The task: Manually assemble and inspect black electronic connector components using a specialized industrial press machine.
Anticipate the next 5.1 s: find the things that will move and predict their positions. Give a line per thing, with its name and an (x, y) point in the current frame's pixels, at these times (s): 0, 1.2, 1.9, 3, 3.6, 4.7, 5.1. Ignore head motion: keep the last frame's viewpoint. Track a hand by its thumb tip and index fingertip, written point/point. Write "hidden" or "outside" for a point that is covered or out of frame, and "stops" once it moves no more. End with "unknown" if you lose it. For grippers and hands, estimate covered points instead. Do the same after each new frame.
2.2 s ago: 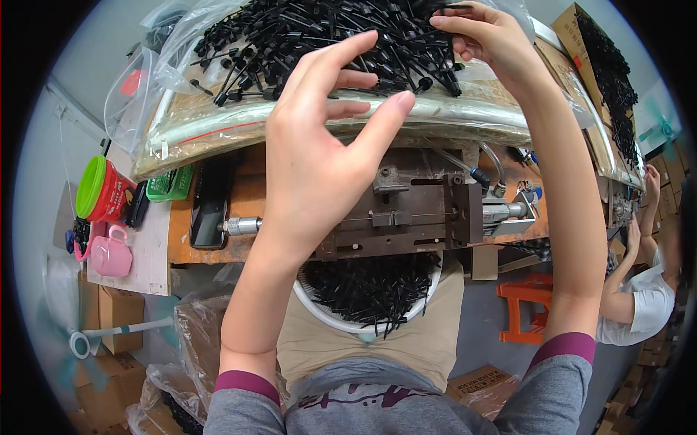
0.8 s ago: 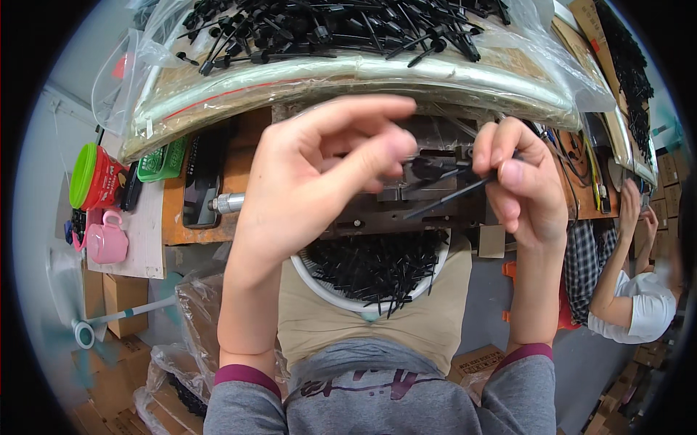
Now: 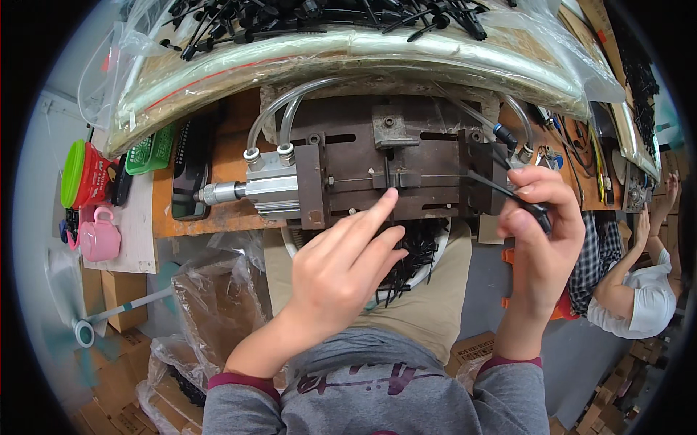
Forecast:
bunch of black plastic stems: (507, 194) (488, 251) (457, 226) hidden (399, 179) (402, 186) hidden
black plastic stem with cap: hidden hidden hidden hidden (477, 27) (461, 171) (398, 170)
left hand: (396, 256)/(397, 233) (389, 245)/(397, 222) (407, 257)/(418, 224) (442, 88)/(450, 73) (415, 23)/(422, 12) (379, 114)/(376, 83) outside
right hand: (507, 215)/(522, 189) (460, 250)/(471, 240) (439, 242)/(448, 239) (430, 241)/(435, 224) (407, 238)/(408, 213) (459, 216)/(466, 185) (412, 239)/(405, 223)

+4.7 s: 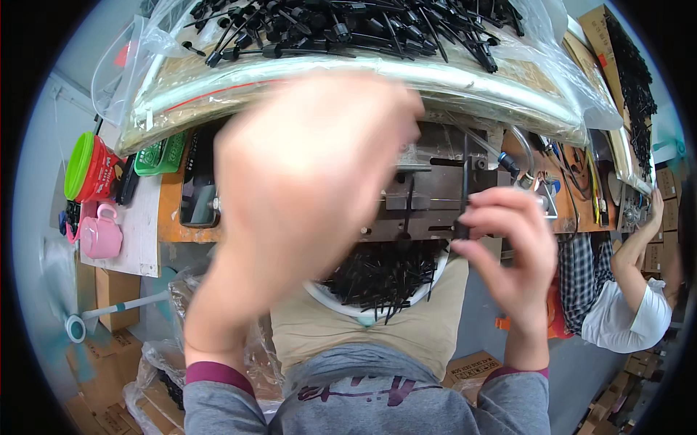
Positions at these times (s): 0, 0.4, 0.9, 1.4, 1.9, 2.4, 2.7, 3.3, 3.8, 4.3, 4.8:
black plastic stem with cap: (465, 196) (402, 192) (401, 218) hidden hidden hidden hidden hidden hidden hidden hidden
black plastic stem with cap: hidden hidden outside (380, 175) (401, 195) (402, 197) hidden hidden hidden hidden hidden
black plastic stem with cap: hidden hidden hidden hidden (408, 1) (524, 43) (462, 135) (443, 231) (402, 198) (399, 212) hidden
black plastic stem with cap: hidden hidden hidden hidden hidden hidden (455, 216) (403, 225) (371, 209) (383, 205) (403, 193)
left hand: (393, 140)/(392, 111) outside outside (381, 250)/(384, 215) (398, 263)/(398, 248) (430, 262)/(426, 234) (439, 251)/(476, 223) (399, 283)/(413, 258) (388, 276)/(390, 251) (388, 273)/(391, 252) (400, 258)/(401, 242)
right hand: (461, 238)/(469, 209) (414, 259)/(408, 244) (419, 174)/(434, 143) (349, 18)/outside outside (552, 60)/(544, 42) (479, 194)/(502, 149) (427, 267)/(439, 241) (409, 261)/(408, 244) (425, 76)/(431, 51) (411, 21)/(416, 4)

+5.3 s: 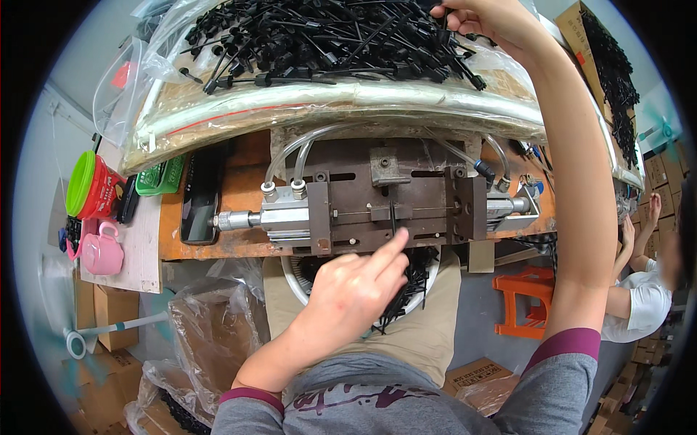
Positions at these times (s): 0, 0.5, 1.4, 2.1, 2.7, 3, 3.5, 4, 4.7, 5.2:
bunch of black plastic stems: (446, 20) (430, 173) (484, 227) (479, 222) (443, 280) (455, 255) (437, 235) (387, 210) hidden hidden
black plastic stem with cap: hidden hidden hidden hidden hidden hidden hidden hidden (393, 196) (389, 212)
left hand: (396, 285)/(397, 268) (422, 264)/(427, 207) (389, 270)/(395, 246) (392, 287)/(402, 261) (416, 302)/(420, 266) (388, 283)/(396, 259) (391, 262)/(396, 238) (362, 67)/(362, 66) (382, 267)/(392, 245) (388, 272)/(391, 255)
right hand: (448, 2)/outside (410, 158)/(401, 141) (460, 229)/(468, 200) (460, 229)/(461, 196) (437, 275)/(434, 258) (420, 284)/(449, 225) (427, 270)/(436, 250) (396, 266)/(397, 254) (397, 44)/(392, 28) (396, 59)/(406, 36)

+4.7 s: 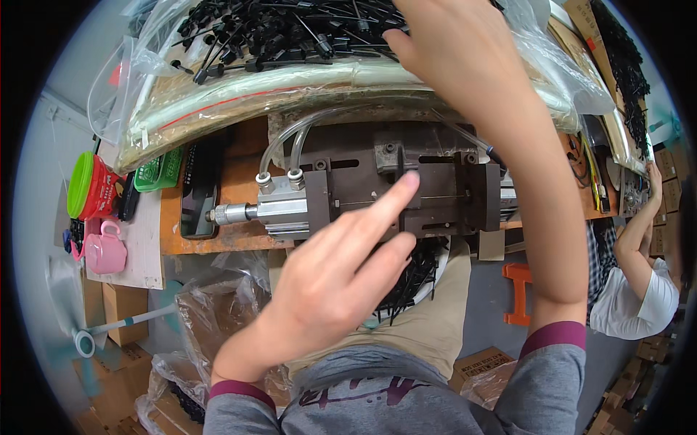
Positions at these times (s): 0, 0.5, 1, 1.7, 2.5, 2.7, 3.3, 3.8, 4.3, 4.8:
black plastic stem with cap: (401, 185) (398, 201) (395, 194) (401, 220) hidden hidden hidden hidden hidden hidden
bunch of black plastic stems: hidden (396, 26) (406, 19) (484, 6) (494, 175) (502, 195) (489, 244) (489, 209) (497, 218) (489, 220)
left hand: (390, 261)/(399, 239) (397, 264)/(400, 247) (395, 257)/(397, 240) (409, 299)/(408, 271) (408, 272)/(420, 236) (399, 275)/(398, 254) (418, 288)/(425, 254) (396, 277)/(387, 260) (404, 261)/(397, 251) (398, 278)/(406, 256)
right hand: (402, 21)/(395, 4) (402, 38)/(412, 14) (409, 36)/(421, 18) outside (491, 163)/(481, 156) (499, 186)/(496, 179) (469, 245)/(479, 238) (501, 189)/(483, 182) (498, 196)/(497, 200) (469, 208)/(465, 212)

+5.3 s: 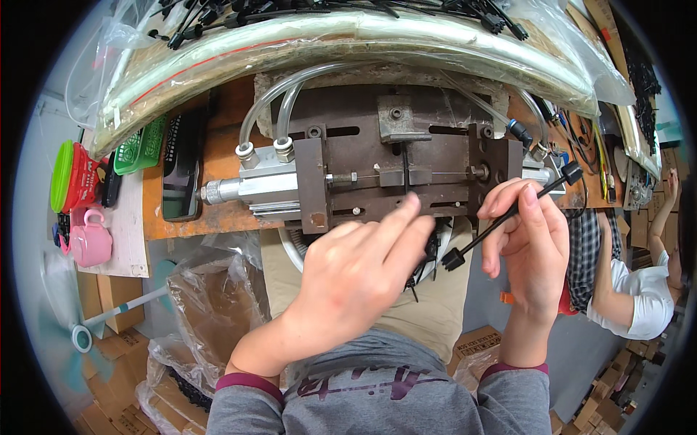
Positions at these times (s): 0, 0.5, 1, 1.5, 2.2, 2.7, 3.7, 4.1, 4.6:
bunch of black plastic stems: (512, 215) (559, 204) (534, 231) (450, 272) (428, 259) (430, 217) (408, 182) hidden hidden
left hand: (412, 257)/(422, 231) (407, 256)/(415, 230) (431, 288)/(428, 259) outside unknown
right hand: (529, 186)/(494, 210) (560, 199)/(510, 154) (533, 285)/(536, 233) (429, 323)/(447, 290) (407, 310)/(422, 282) (412, 264)/(424, 240) (445, 248)/(452, 229) (428, 273)/(442, 250) (414, 273)/(422, 249)

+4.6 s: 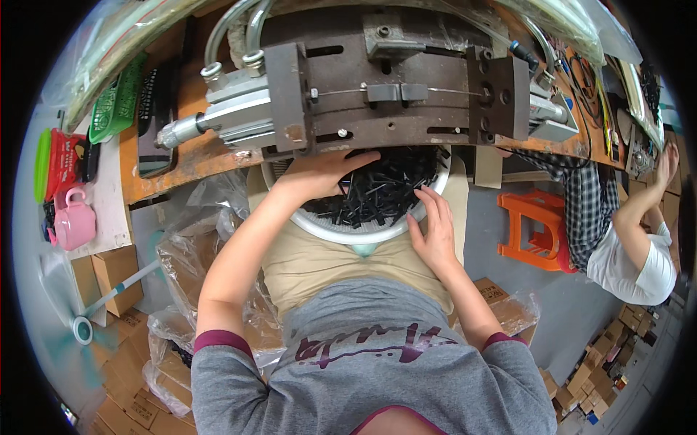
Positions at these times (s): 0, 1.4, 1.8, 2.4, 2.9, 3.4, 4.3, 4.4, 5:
bunch of black plastic stems: hidden hidden hidden hidden outside (565, 26) (497, 179) (474, 189) (364, 177)
left hand: (342, 198)/(373, 158) (371, 268)/(418, 238) (372, 267)/(416, 238) (374, 268)/(416, 243) (373, 131)/outside (399, 187)/(410, 149) (467, 246)/(429, 89) (469, 243)/(457, 138) (380, 205)/(391, 205)

